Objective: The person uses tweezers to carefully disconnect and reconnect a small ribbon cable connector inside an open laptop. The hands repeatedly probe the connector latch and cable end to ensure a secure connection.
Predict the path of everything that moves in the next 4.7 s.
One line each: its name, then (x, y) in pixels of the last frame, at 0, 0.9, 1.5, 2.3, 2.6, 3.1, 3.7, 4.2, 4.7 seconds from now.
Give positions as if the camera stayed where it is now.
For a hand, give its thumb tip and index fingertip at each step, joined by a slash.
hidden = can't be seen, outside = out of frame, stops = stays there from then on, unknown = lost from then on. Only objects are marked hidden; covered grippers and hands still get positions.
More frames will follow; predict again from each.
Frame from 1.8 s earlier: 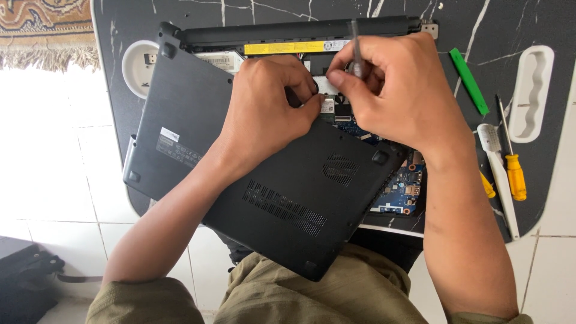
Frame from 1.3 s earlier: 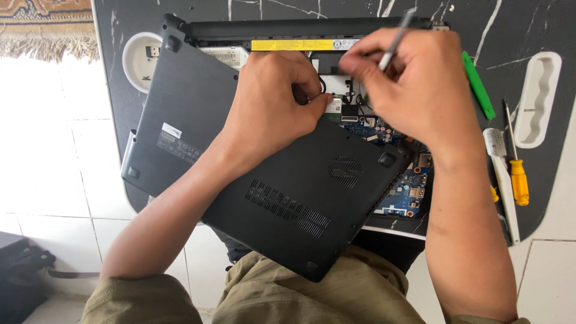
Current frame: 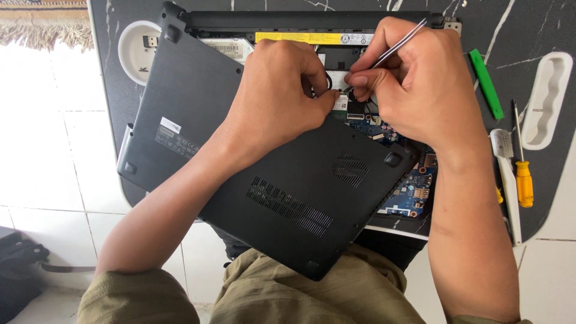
metal tweezers: (389, 52) (383, 56) (373, 68) (392, 55) (388, 58) (381, 61) (384, 61) (380, 65) (384, 59)
left hand: (327, 96)/(318, 101) (326, 91)/(317, 92) (320, 92)/(330, 96) (319, 94)/(325, 100) stops
right hand: (374, 71)/(360, 77) (377, 71)/(362, 84) (376, 76)/(361, 90) (362, 65)/(363, 76) (359, 70)/(355, 81) (365, 73)/(353, 85) (359, 68)/(353, 83) (365, 73)/(351, 88) (360, 70)/(354, 82)

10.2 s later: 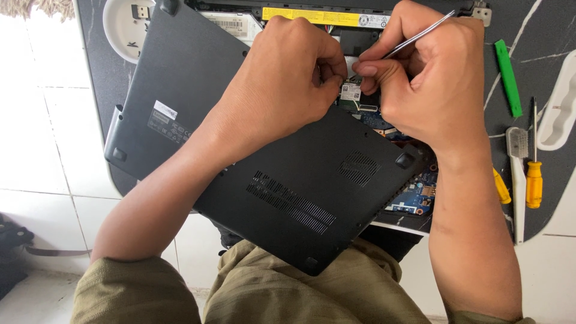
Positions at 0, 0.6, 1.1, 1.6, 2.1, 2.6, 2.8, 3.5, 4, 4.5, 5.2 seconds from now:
metal tweezers: (405, 44) (401, 51) (409, 43) (401, 51) (401, 42) (407, 38) (411, 40) (424, 47) (417, 58) (416, 60) (425, 52)
black laptop bottom cover: (262, 147) (262, 147) (262, 147) (262, 147) (262, 147) (262, 147) (262, 147) (275, 155) stops
thin white connector cable: (347, 80) (346, 82) (347, 82) (346, 82) (347, 82) (341, 87) (341, 87) (362, 81) stops
left hand: (323, 76)/(332, 88) (321, 79)/(334, 88) (322, 82)/(331, 89) (322, 81)/(331, 88) (322, 76)/(331, 89) (298, 90)/(297, 70) (209, 35)/(195, 18) (356, 170)/(361, 93) (354, 167)/(354, 101) stops
right hand: (373, 52)/(372, 71) (386, 61)/(367, 76) (372, 56)/(376, 70) (384, 60)/(368, 76) (379, 57)/(370, 72) (379, 44)/(371, 71) (389, 49)/(382, 75) (400, 55)/(388, 74) (399, 57)/(386, 81) (409, 66)/(392, 84) (387, 54)/(387, 78)

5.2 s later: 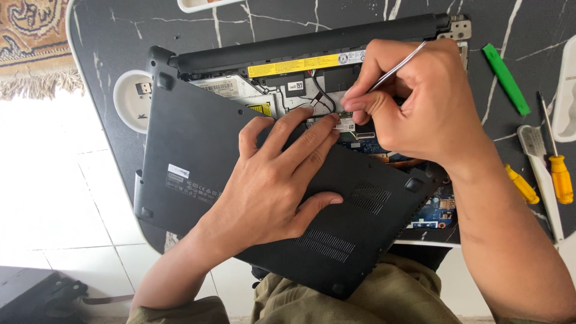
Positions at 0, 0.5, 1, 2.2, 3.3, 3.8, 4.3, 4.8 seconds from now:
metal tweezers: (389, 75) (383, 84) (377, 88) (375, 86) (392, 63) (364, 85) (366, 93) (357, 93)
black laptop bottom cover: (270, 189) (270, 188) (269, 189) (262, 188) (261, 187) (259, 188) (259, 193) (264, 188)
thin white connector cable: (333, 113) (333, 113) (330, 116) (329, 117) (333, 117) (333, 110) (333, 111) (326, 88)
left hand: (343, 196)/(333, 134) (343, 195)/(333, 134) (344, 197)/(328, 136) (341, 196)/(325, 130) (337, 197)/(321, 127) (338, 196)/(318, 125) (341, 179)/(317, 128) (331, 136)/(322, 122)
right hand: (354, 83)/(358, 105) (383, 90)/(364, 111) (361, 86)/(363, 115) (352, 87)/(354, 112) (356, 87)/(358, 89) (346, 108)/(352, 114) (350, 115)/(361, 121) (343, 117)/(364, 126)

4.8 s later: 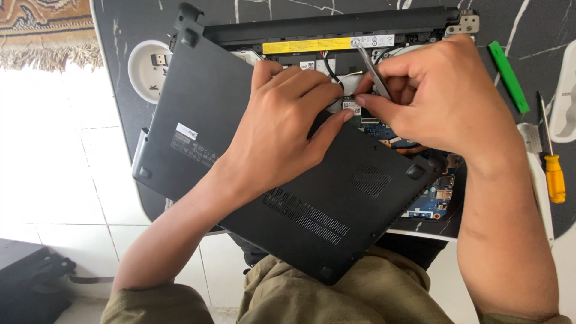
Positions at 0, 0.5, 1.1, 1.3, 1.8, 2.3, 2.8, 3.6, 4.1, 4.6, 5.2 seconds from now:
metal tweezers: (374, 76) (383, 58) (375, 65) (373, 59) (417, 35) (402, 47) (402, 48) (393, 60) (400, 60) (426, 34) (388, 40)
thin white connector cable: (350, 75) (350, 75) (350, 75) (350, 75) (350, 75) (350, 75) (350, 75) (350, 75) (350, 75) (350, 75) (344, 54)
left hand: (347, 111)/(340, 98) (334, 93)/(330, 100) (330, 96)/(321, 102) (331, 95)/(322, 102) (334, 96)/(330, 104) (336, 94)/(333, 102) (335, 92)/(334, 101) (341, 89)/(341, 94) (344, 84)/(337, 95) (343, 83)/(343, 86) (335, 82)/(338, 87)
right hand: (358, 99)/(378, 109) (359, 88)/(369, 90) (350, 91)/(361, 89) (348, 89)/(363, 87) (386, 52)/(387, 58) (375, 68)/(375, 73) (390, 68)/(374, 77) (392, 71)/(365, 86) (399, 72)/(370, 88) (398, 43)/(400, 38) (352, 50)/(355, 48)

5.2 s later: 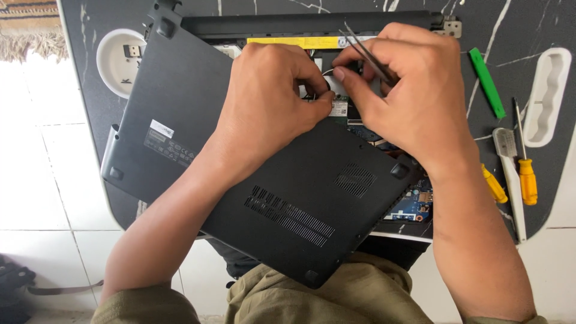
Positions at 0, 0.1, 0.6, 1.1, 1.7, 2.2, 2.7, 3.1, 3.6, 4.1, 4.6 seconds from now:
metal tweezers: (371, 59) (373, 53) (375, 80) (370, 78) (369, 78) (369, 76) (409, 25) (391, 49) (387, 54) (382, 56) (381, 58)
thin white connector cable: (328, 71) (331, 74) (337, 92) (336, 93) stops
left hand: (319, 97)/(321, 102) (320, 95)/(322, 100) (325, 97)/(319, 99) (321, 92)/(333, 90) (321, 92)/(332, 96) (317, 93)/(332, 97) (313, 92)/(326, 100) stops
right hand: (336, 67)/(339, 65) (339, 72)/(343, 71) (341, 92)/(352, 93) (340, 94)/(358, 101) (347, 91)/(357, 101) (349, 94)/(348, 94) (382, 32)/(390, 83) (367, 49)/(370, 64) (369, 57)/(364, 73) (372, 56)/(362, 77) (370, 65)/(350, 85)

